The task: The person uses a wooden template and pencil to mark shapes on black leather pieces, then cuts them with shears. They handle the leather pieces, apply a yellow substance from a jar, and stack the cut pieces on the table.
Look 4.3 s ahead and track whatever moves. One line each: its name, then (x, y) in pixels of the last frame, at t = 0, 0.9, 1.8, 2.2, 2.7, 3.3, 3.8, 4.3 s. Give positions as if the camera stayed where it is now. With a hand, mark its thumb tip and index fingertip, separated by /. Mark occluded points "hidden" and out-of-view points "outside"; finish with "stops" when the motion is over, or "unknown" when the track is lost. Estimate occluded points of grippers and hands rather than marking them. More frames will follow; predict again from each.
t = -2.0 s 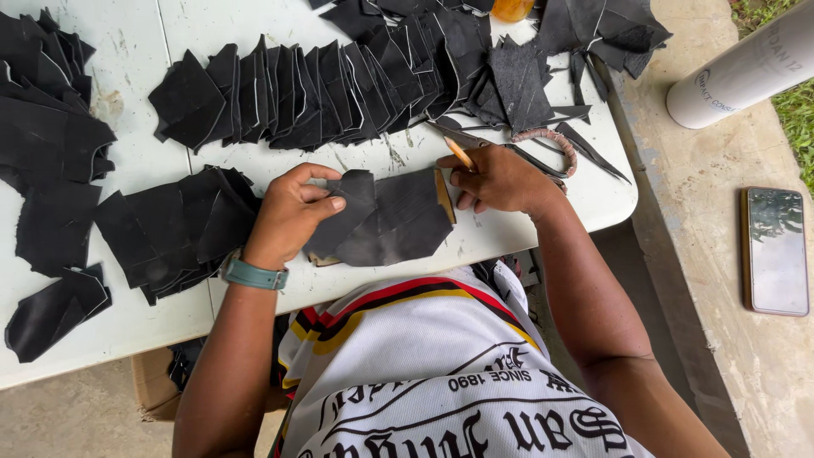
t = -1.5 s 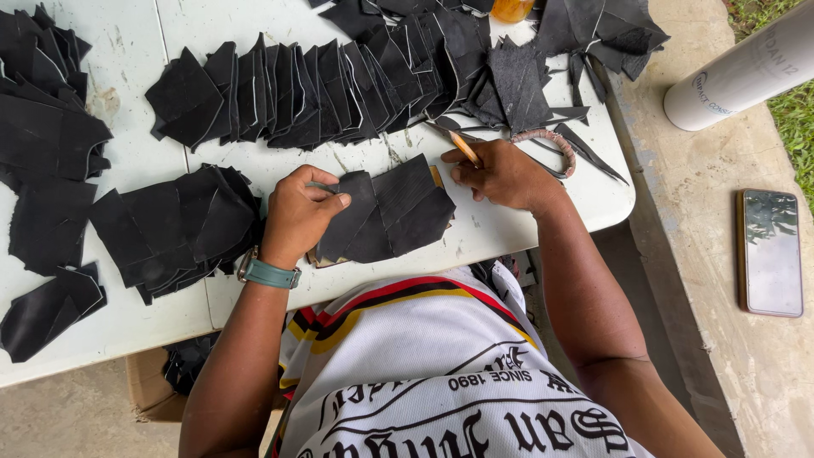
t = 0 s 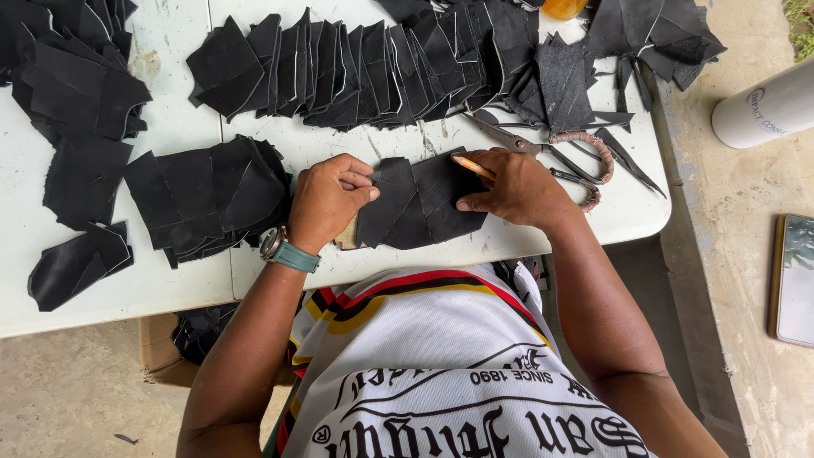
orange pencil: (474, 167) (473, 161) (495, 153) (491, 141) (485, 154) (482, 152) (518, 118) (561, 104)
left hand: (376, 193)/(370, 173) (371, 214)/(399, 179) (434, 244)/(443, 211) (414, 259)/(416, 205) (414, 260)/(417, 208) (419, 256)/(418, 205) (475, 242)/(438, 205) (381, 198)/(406, 195)
right hand: (459, 212)/(471, 158) (462, 211)/(466, 155) (484, 183)/(494, 161) (465, 188)/(466, 169) (474, 190)/(476, 172) (478, 188)/(471, 166) (503, 138)/(511, 102) (561, 133)/(526, 54)

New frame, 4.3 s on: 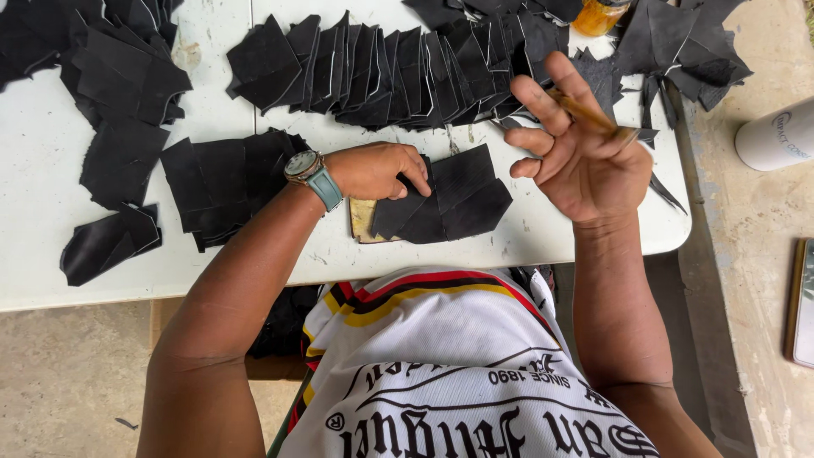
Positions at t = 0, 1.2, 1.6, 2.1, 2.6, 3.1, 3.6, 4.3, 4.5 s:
black leather patchwork panel: (443, 197) (433, 198) (437, 198) (438, 192) (435, 195) (442, 194) (433, 198) (428, 191) (419, 201)
orange pencil: (588, 114) (499, 196) (499, 195) (514, 192) (497, 186) (512, 182) (465, 170) (566, 163) (479, 148)
yellow wooden template: (365, 220) (363, 217) (367, 215) (354, 196) stops
left hand: (400, 199)/(424, 197) (371, 182)/(376, 176) (385, 197)/(377, 175) (405, 220)/(425, 202) (421, 228)/(417, 193) (425, 231)/(425, 191) (432, 228)/(438, 186) (431, 226)/(447, 192) (449, 228)/(457, 200)
right hand: (587, 142)/(555, 66) (472, 243)/(481, 162) (476, 242)/(479, 161) (507, 191)/(504, 158) (485, 196)/(496, 161) (496, 186)/(511, 155) (444, 186)/(453, 149) (526, 144)/(507, 139) (449, 145)/(447, 138)

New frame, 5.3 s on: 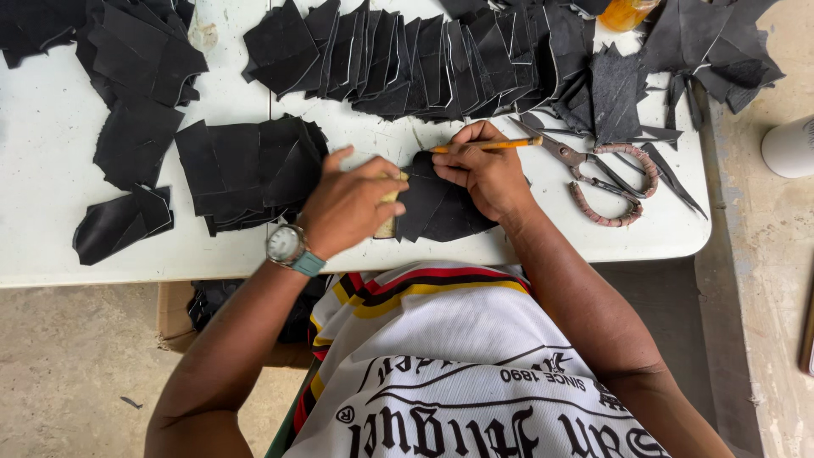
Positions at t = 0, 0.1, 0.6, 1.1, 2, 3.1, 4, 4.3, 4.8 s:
black leather patchwork panel: (443, 204) (448, 200) (459, 198) (464, 194) (465, 181) (462, 188) (490, 185) (465, 164) (453, 126)
orange pencil: (487, 145) (483, 147) (458, 166) (453, 172) (442, 218) (573, 163) (584, 172) (589, 177) (589, 177)
shears with wrapped handles: (582, 165) (582, 165) (582, 165) (582, 165) (582, 165) (582, 165) (582, 165) (587, 163) (617, 178)
yellow wooden template: (388, 207) (394, 203) (394, 206) (394, 204) (388, 210) (383, 193) (479, 192) stops
left hand: (398, 210)/(401, 193) (407, 216)/(409, 199) (407, 217)/(408, 201) (408, 215)/(409, 199) (399, 206)/(405, 201) (413, 221)/(384, 198) (487, 203)/(493, 171) (458, 179)/(465, 156) (443, 149)/(454, 129)
right hand: (455, 147)/(460, 138) (454, 151)/(460, 141) (437, 171)/(451, 171) (434, 174)/(448, 172) (426, 226)/(435, 219) (547, 193)/(563, 167) (528, 175)/(535, 170) (614, 198)/(621, 154) (637, 227)/(650, 199)

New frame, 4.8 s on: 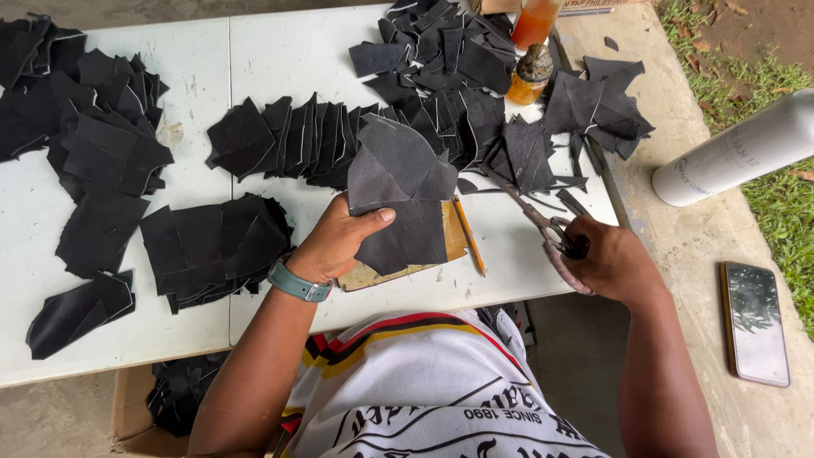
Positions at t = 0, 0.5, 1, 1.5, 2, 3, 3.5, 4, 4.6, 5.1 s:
black leather patchwork panel: (398, 193) (387, 161) (401, 142) (406, 148) (407, 149) (430, 201) (451, 224) (459, 238) (436, 202) (402, 235)
shears with wrapped handles: (544, 225) (515, 224) (489, 235) (479, 226) (476, 227) (488, 225) (505, 217) (544, 213) (561, 206) (561, 206)
left hand: (390, 213)/(399, 196) (367, 170)/(381, 141) (386, 156)/(405, 112) (388, 164)/(404, 119) (386, 161)/(398, 120) (418, 212)/(429, 189) (440, 228)/(455, 211) (445, 239)/(461, 226) (427, 222)/(421, 209) (355, 236)/(356, 216)
right hand: (566, 265)/(572, 241) (493, 252)/(493, 265) (460, 251)/(467, 247) (455, 244)/(465, 243) (459, 243)/(461, 254) (463, 235)/(466, 240) (484, 234)/(477, 211) (531, 243)/(553, 232) (473, 232)/(488, 187) (452, 232)/(465, 174)

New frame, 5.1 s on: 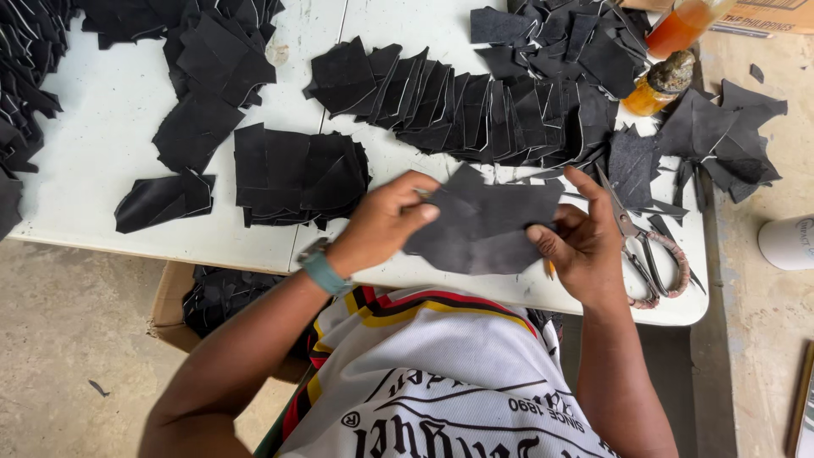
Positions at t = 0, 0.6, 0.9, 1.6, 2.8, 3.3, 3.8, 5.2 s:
black leather patchwork panel: (483, 223) (308, 171) (327, 177) stops
yellow wooden template: (564, 241) (564, 241) (564, 241) (511, 226) (568, 189) (565, 201) stops
small glass jar of yellow glue: (649, 95) (649, 95) (649, 95) (649, 95) (652, 94) (619, 295) (573, 271) (574, 279)
dark crusted jar lid: (672, 73) (672, 73) (672, 73) (672, 73) (694, 64) (681, 295) (695, 291) (656, 288)
small black leather pieces: (341, 76) (341, 76) (341, 76) (341, 76) (341, 76) (341, 76) (341, 76) (363, 72)
left hand: (438, 211)/(442, 192) (278, 184)/(255, 164) (214, 143)/(196, 128) (449, 272)/(452, 215) (545, 255)/(544, 213) (623, 331)/(631, 283) (596, 313)/(604, 253) (373, 138)/(380, 75)
right hand: (536, 233)/(569, 176) (540, 244)/(541, 217) (550, 244)/(566, 214) (580, 259)/(583, 236) (655, 80)/(696, 52) (616, 304)/(638, 278) (644, 310)/(668, 266) (652, 219)/(664, 201)

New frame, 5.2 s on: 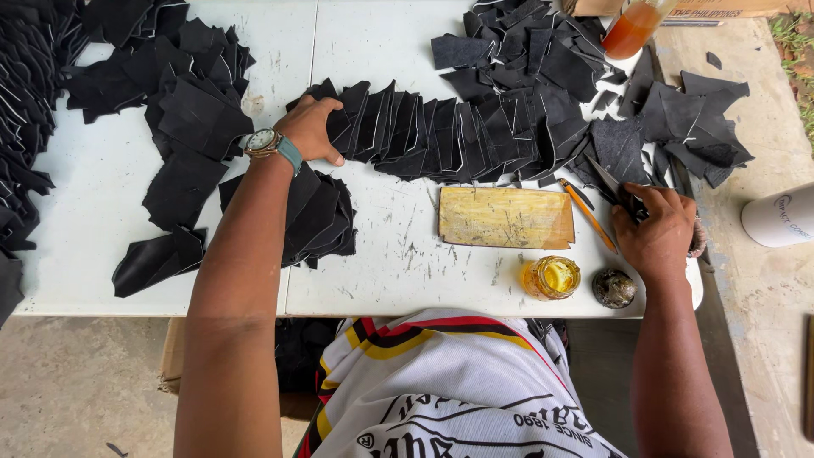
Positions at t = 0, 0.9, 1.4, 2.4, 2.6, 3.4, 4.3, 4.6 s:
small black leather pieces: (318, 106) (319, 102) (320, 93) (411, 100) (521, 223) (477, 231) (435, 286) (439, 294)
left hand: (337, 167)/(336, 106) (295, 146)/(320, 106) (308, 123)/(311, 103) (379, 141)/(373, 139) (472, 262)/(496, 233) (422, 203)/(434, 200) (405, 278)/(412, 274) (406, 291)/(411, 287)
right hand: (619, 211)/(627, 191) (619, 211)/(628, 191) (635, 239)/(654, 226) (621, 278)/(657, 191) (525, 246)/(512, 217) (513, 227)/(520, 224) (463, 261)/(464, 240) (462, 256)/(462, 237)

